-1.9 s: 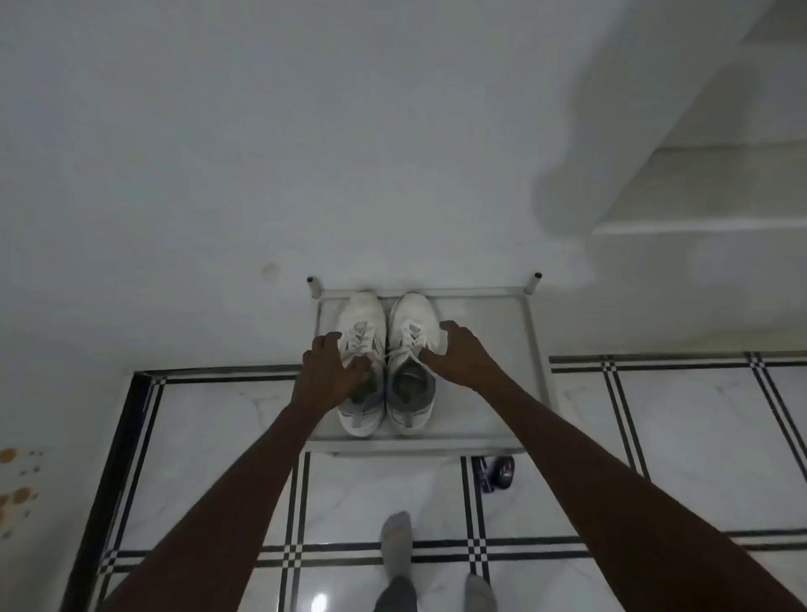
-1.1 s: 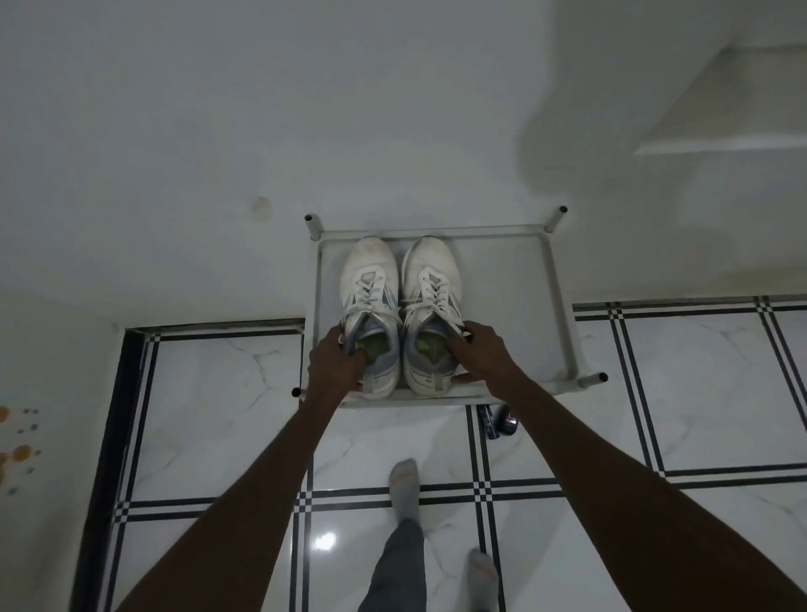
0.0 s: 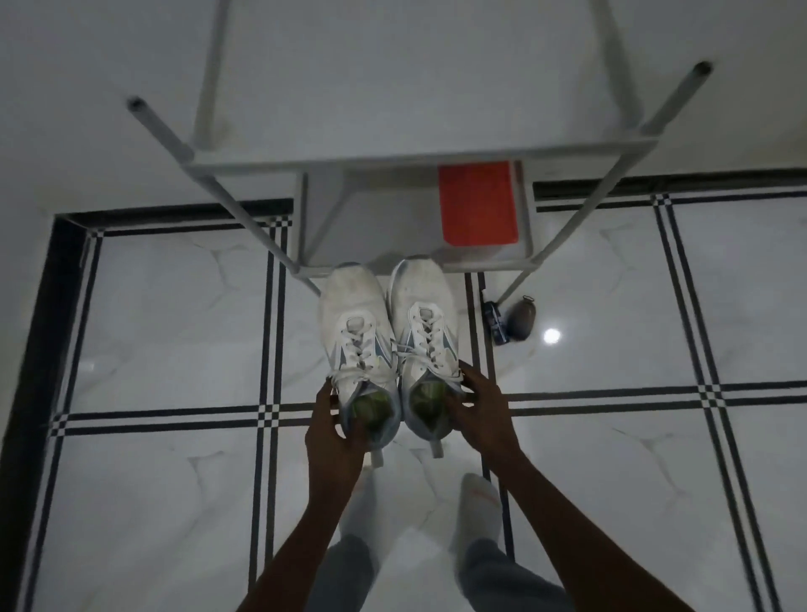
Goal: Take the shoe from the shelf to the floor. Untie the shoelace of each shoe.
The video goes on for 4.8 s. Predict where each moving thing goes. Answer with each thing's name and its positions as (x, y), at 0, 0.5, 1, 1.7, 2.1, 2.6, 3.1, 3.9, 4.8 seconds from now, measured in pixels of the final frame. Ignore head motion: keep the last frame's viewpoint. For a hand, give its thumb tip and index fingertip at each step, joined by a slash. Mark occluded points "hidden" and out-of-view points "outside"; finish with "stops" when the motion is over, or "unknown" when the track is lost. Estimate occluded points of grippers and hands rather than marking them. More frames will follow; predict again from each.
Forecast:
white sneaker: (361, 353) (373, 368) (372, 358) (375, 372) (380, 393) stops
white sneaker: (425, 347) (412, 366) (408, 358) (423, 367) (427, 379) stops
white shoelace: (359, 360) (372, 374) (370, 352) (373, 365) (378, 387) stops
left hand: (369, 409)/(337, 375) (375, 404)/(362, 384) (375, 374)/(358, 365) (377, 391)/(361, 377) (377, 398)/(362, 385) (360, 392)/(364, 394) (372, 392)/(370, 395) (366, 395)/(364, 396) (314, 408)/(316, 400)
right hand: (447, 393)/(451, 364) (422, 386)/(429, 373) (419, 365)/(421, 359) (432, 373)/(441, 365) (408, 386)/(411, 374) (395, 389)/(394, 391) (401, 391)/(395, 392) (402, 409)/(405, 410) (437, 370)/(439, 367)

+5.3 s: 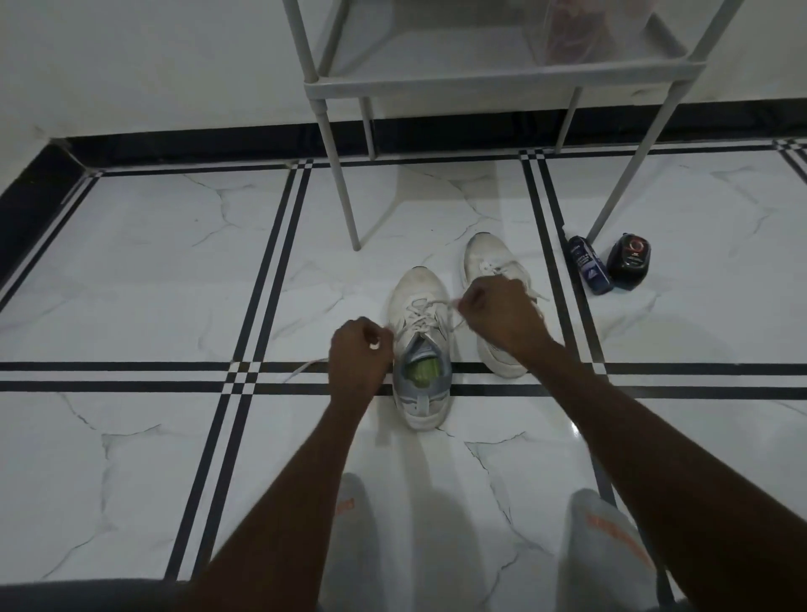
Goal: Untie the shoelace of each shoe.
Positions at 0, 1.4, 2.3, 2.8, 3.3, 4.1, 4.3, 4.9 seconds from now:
white shoelace: (420, 322) (418, 314) (419, 317) (423, 320) (407, 319) (400, 321) (374, 331) (372, 335)
left hand: (386, 328)/(380, 339) (354, 295)/(361, 306) (408, 337)/(389, 317) (420, 347)/(417, 327) (364, 310)/(360, 308) (380, 313)/(368, 297) (424, 343)/(424, 332) (411, 340)/(405, 339)
right hand: (458, 303)/(466, 313) (457, 270)/(457, 287) (442, 332)/(448, 307) (438, 340)/(444, 335) (442, 337)/(442, 333) (440, 331)/(442, 329) (442, 335)/(440, 331) (438, 329)/(442, 314)

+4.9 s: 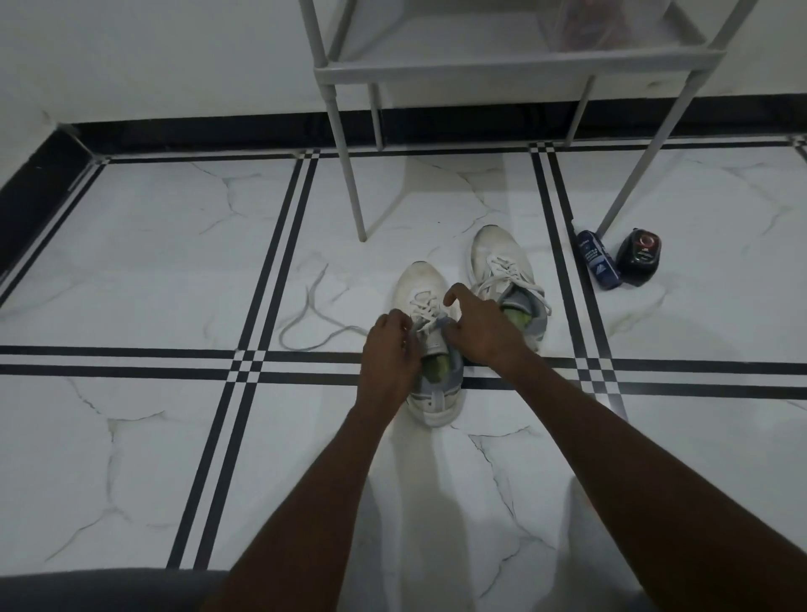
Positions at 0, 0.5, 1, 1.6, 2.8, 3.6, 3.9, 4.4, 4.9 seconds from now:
white shoelace: (378, 326) (407, 323) (409, 325) (428, 311) stops
left hand: (418, 331)/(411, 330) (409, 334)/(411, 328) (405, 331)/(411, 327) (409, 326)/(411, 327) (406, 324)/(404, 333) (399, 328)/(401, 342) (412, 329)/(391, 317) (411, 299)/(412, 303) (416, 304)/(416, 307)
right hand: (445, 321)/(450, 306) (427, 320)/(428, 323) (417, 344)/(421, 330) (471, 281)/(477, 286) (436, 309)/(433, 315) (458, 328)/(464, 341) (438, 329)/(460, 339) (453, 322)/(452, 329) (454, 324)/(454, 336)

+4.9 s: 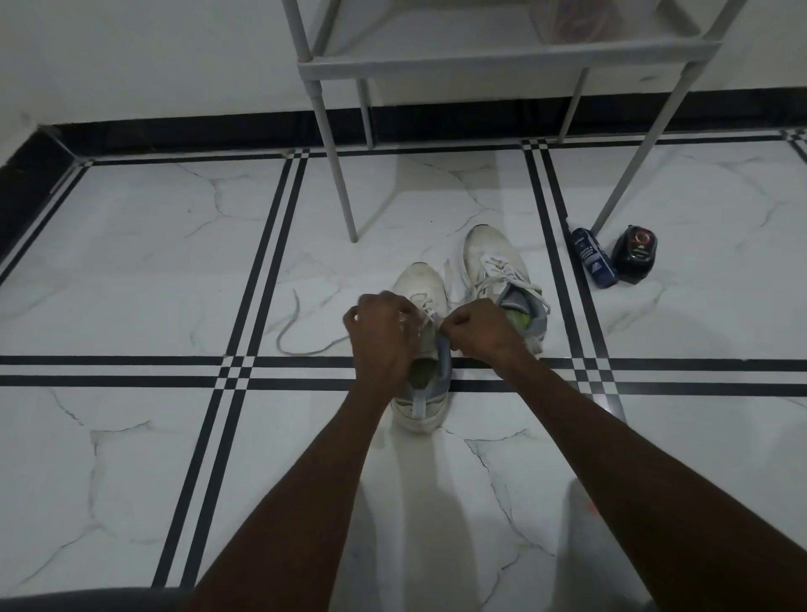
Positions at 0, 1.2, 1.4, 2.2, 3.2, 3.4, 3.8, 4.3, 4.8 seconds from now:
white shoelace: (416, 313) (407, 312) (396, 317) (415, 310) (425, 312) (424, 309) (416, 308) (421, 313) (409, 314)
left hand: (408, 306)/(408, 310) (365, 291)/(362, 296) (364, 276)/(330, 279) (402, 320)/(399, 327) (392, 323)/(389, 332) (394, 323)/(391, 331) (398, 320)/(395, 334) (419, 329)/(417, 312) (409, 317)/(405, 306)
right hand: (447, 326)/(447, 338) (444, 317)/(458, 310) (440, 318)/(446, 304) (426, 311)/(429, 298) (503, 271)/(496, 271) (443, 291)/(466, 260) (434, 323)/(443, 327) (438, 324)/(438, 326) (437, 327)/(440, 340)

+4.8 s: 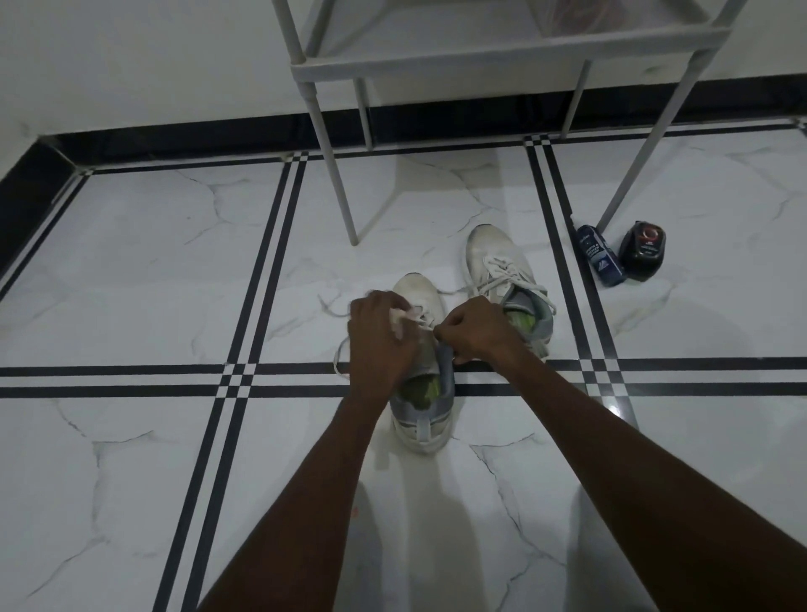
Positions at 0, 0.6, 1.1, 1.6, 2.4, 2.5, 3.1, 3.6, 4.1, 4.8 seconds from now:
white shoelace: (411, 318) (400, 322) (366, 331) (350, 320) (344, 316) (408, 321) (341, 325) (341, 325) (408, 324) (408, 324)
left hand: (411, 321)/(406, 310) (384, 315)/(375, 298) (302, 301)/(279, 300) (402, 330)/(400, 332) (398, 333)/(395, 342) (396, 333)/(393, 344) (393, 336)/(390, 345) (393, 339)/(391, 343) (403, 338)/(393, 340) (384, 341)/(375, 322)
right hand: (440, 331)/(443, 343) (441, 330)/(448, 345) (441, 330)/(450, 344) (426, 330)/(420, 320) (415, 324)/(419, 322) (453, 290)/(454, 287) (415, 319)/(417, 316) (406, 333)/(413, 323) (424, 315)/(451, 299) (443, 327)/(447, 345)

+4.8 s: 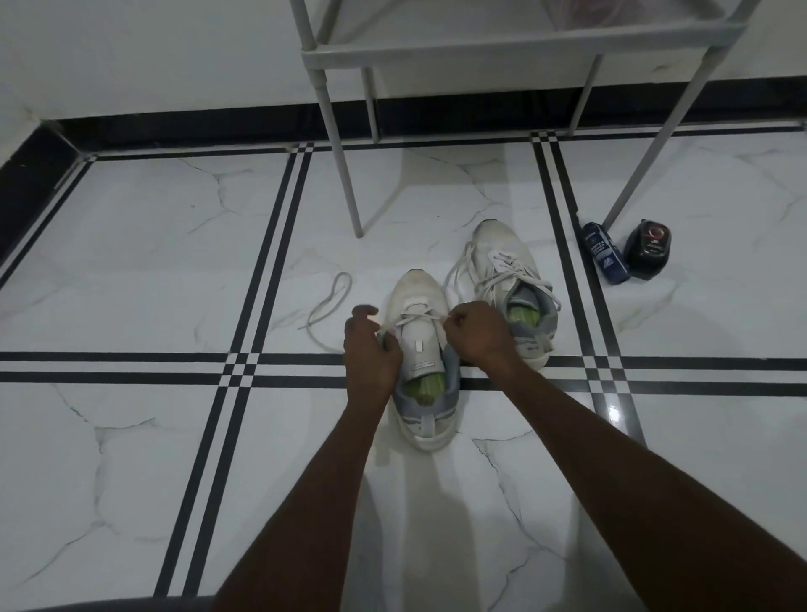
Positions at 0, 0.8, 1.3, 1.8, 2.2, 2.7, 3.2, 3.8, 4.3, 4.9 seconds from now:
white shoelace: (414, 318) (400, 316) (381, 317) (403, 317) (355, 320) (365, 320) (344, 317) (352, 309) (359, 310) (364, 313)
left hand: (388, 334)/(380, 314) (382, 308)/(375, 302) (317, 303)/(315, 312) (376, 299)/(372, 301) (425, 327)/(421, 316) (353, 302)/(323, 297) (397, 331)/(396, 332) (396, 331)/(395, 335) stops
right hand: (448, 321)/(451, 339) (438, 320)/(450, 343) (444, 321)/(455, 343) (439, 322)/(451, 345) (437, 323)/(447, 344) (439, 326)/(452, 346) (412, 328)/(413, 328) (417, 325)/(419, 325) (416, 332)/(417, 330) (423, 323)/(419, 320)

